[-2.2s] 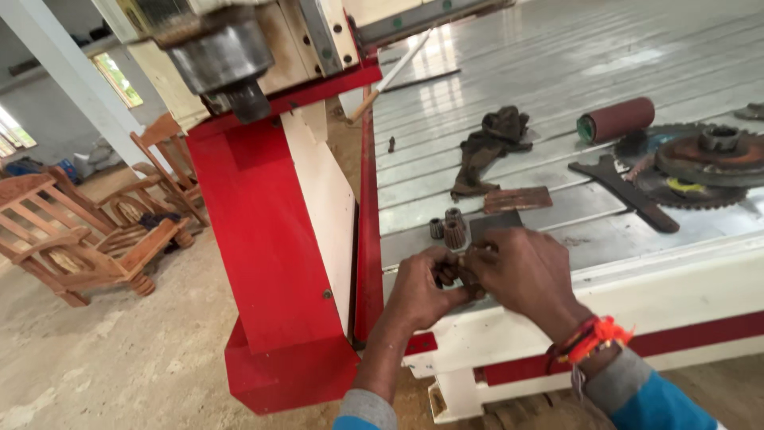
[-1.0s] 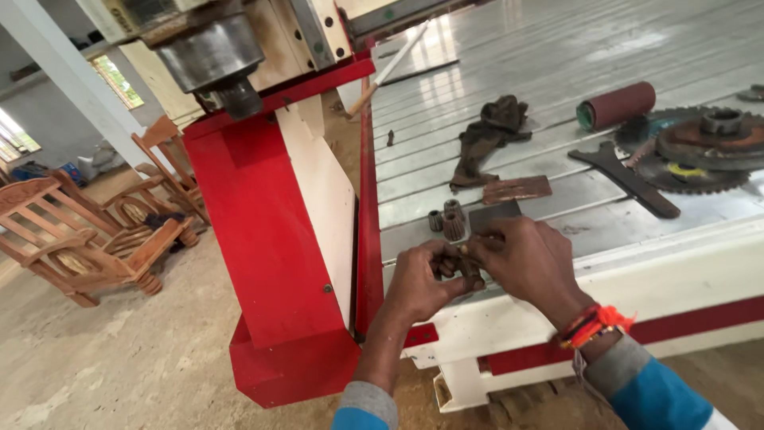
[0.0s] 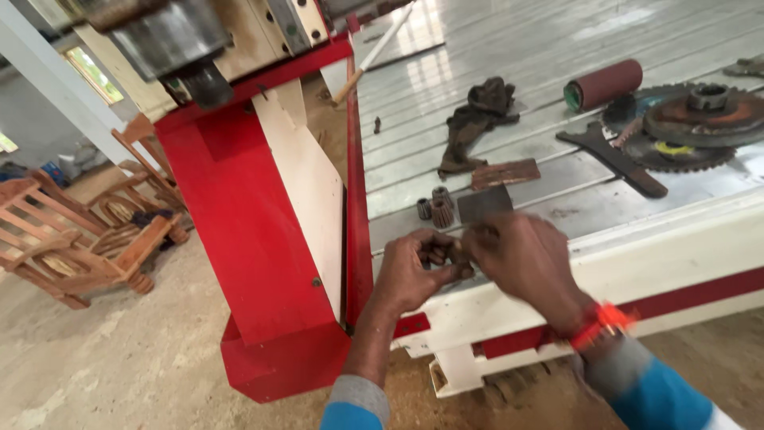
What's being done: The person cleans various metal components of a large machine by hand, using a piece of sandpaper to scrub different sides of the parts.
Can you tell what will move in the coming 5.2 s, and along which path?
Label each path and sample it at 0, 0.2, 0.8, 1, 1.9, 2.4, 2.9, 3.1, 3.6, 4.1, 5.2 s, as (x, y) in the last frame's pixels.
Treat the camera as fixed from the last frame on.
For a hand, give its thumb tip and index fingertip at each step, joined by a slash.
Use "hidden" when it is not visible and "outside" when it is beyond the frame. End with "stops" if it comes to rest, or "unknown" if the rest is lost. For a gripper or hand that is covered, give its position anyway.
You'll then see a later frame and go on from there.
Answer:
worn brown sandpaper piece: (460, 250) (457, 242) (458, 244) (476, 251) (468, 245) (458, 239) (467, 238) (474, 240) (458, 239) (467, 248) (460, 238)
right hand: (469, 238)/(480, 235) (465, 232)/(476, 224) (461, 235)/(474, 229) (465, 254)/(476, 246) (458, 248)/(476, 239) (464, 232)/(476, 230) (468, 232)/(479, 228) (471, 239)/(481, 236) (462, 227)/(473, 220) (460, 252)/(479, 249) (460, 236)/(471, 229)

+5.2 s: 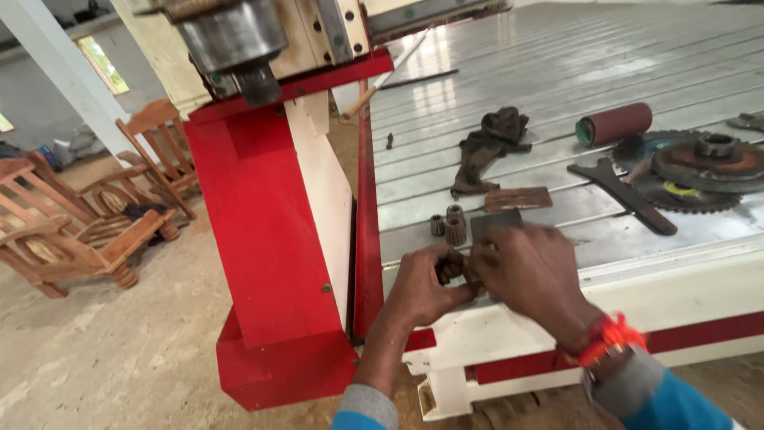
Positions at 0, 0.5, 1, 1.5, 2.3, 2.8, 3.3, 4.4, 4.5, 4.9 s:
small steel collet: (469, 274) (474, 272) (473, 275) (476, 269) (464, 259) (460, 256) (457, 252) (447, 233) stops
worn brown sandpaper piece: (475, 258) (473, 256) (487, 265) (479, 255) (505, 198) (541, 200) (520, 207) (562, 203) stops
left hand: (478, 291)/(465, 273) (480, 284)/(472, 260) (481, 289)/(470, 272) (482, 288)/(470, 268) (472, 280)/(464, 247) (470, 273)/(459, 243) (468, 269)/(454, 241) (445, 235)/(448, 223) (438, 233)/(450, 225) (436, 231)/(457, 233)
right hand: (476, 255)/(487, 249) (479, 249)/(490, 248) (479, 267)/(493, 263) (484, 248)/(496, 246) (507, 206)/(524, 196) (538, 200)/(542, 177) (529, 189)/(523, 172) (571, 196)/(573, 169) stops

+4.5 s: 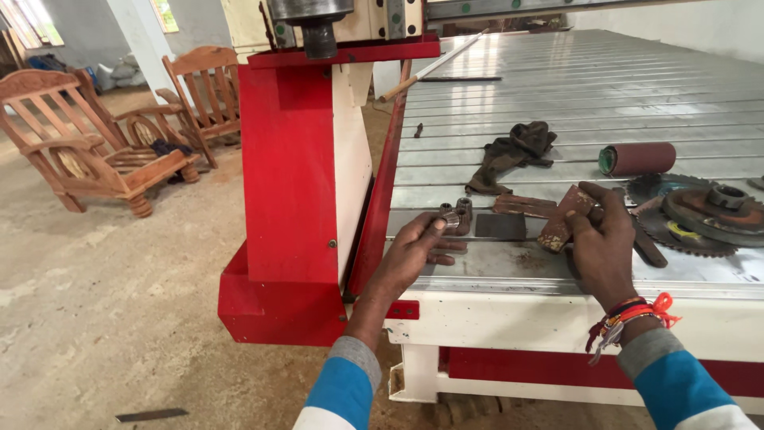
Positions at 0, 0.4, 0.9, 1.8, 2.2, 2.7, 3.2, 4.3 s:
small steel collet: (450, 221) (451, 222) (456, 243) (466, 249) (465, 256) (464, 255) (462, 254) (465, 260)
worn brown sandpaper piece: (565, 219) (566, 219) (564, 220) (571, 220) (575, 215) (555, 216) (479, 243) (466, 247)
left hand: (442, 219)/(455, 217) (441, 216)/(460, 225) (463, 261)/(464, 230) (470, 270)/(467, 240) (470, 274)/(473, 244) (465, 271)/(466, 243) (467, 273)/(464, 244) (465, 278)/(462, 258)
right hand: (572, 213)/(579, 189) (573, 214)/(582, 189) (572, 214)/(581, 189) (578, 208)/(586, 185) (578, 213)/(577, 193) (555, 207)/(552, 203) (476, 248)/(482, 242) (464, 242)/(480, 238)

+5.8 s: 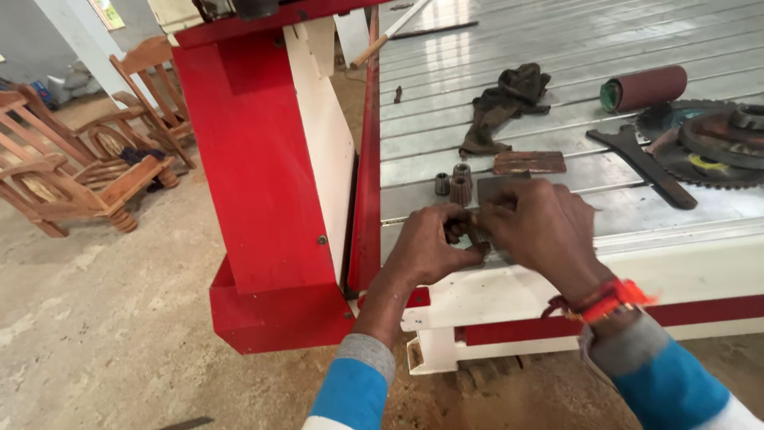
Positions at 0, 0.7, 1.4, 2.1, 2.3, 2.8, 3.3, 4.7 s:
small steel collet: (477, 236) (482, 222) (466, 220) (473, 229) (479, 232) (479, 237) stops
worn brown sandpaper piece: (479, 221) (492, 213) (476, 216) (484, 221) (478, 219) (483, 225) (494, 237) (495, 233)
left hand: (481, 257)/(473, 228) (488, 238)/(482, 205) (470, 237)/(459, 209) (486, 247)/(475, 219) (489, 254)/(478, 225) (486, 253)/(472, 225) (488, 258)/(478, 232) (489, 258)/(476, 237)
right hand: (482, 217)/(493, 207) (485, 217)/(504, 206) (474, 222)/(486, 210) (480, 227)/(498, 216) (479, 215)/(491, 202) (483, 224)/(496, 211) (491, 236)/(507, 219) (491, 229)/(506, 225)

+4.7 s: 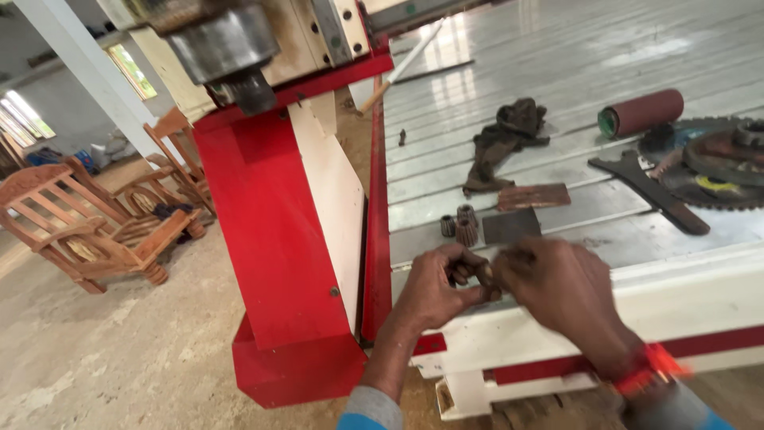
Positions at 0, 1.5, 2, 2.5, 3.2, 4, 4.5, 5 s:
right hand: (495, 265)/(511, 260) (491, 276)/(510, 268) (492, 261)/(512, 257) (496, 262)/(511, 252) (492, 259)/(507, 251) (487, 266)/(506, 258) (486, 269)/(500, 258) (488, 260)/(498, 249)

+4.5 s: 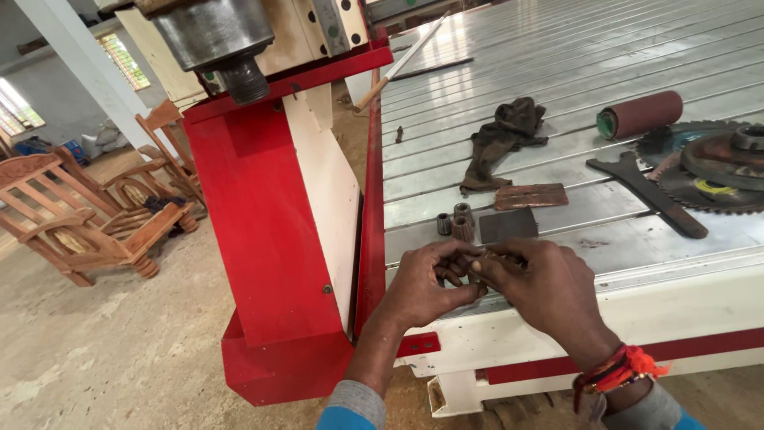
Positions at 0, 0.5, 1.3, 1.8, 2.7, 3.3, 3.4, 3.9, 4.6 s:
small steel collet: (476, 278) (477, 277) (476, 268) stops
worn brown sandpaper piece: (493, 259) (478, 261) (474, 254) (480, 251) (480, 242) (483, 246) (491, 253) (488, 248) (481, 246)
right hand: (478, 265)/(493, 253) (481, 255)/(491, 244) (477, 251)/(495, 237) (482, 249)/(499, 229) (482, 244)/(493, 222) (486, 246)/(499, 230) (487, 257)/(510, 240) (489, 256)/(508, 242) (479, 247)/(495, 230)

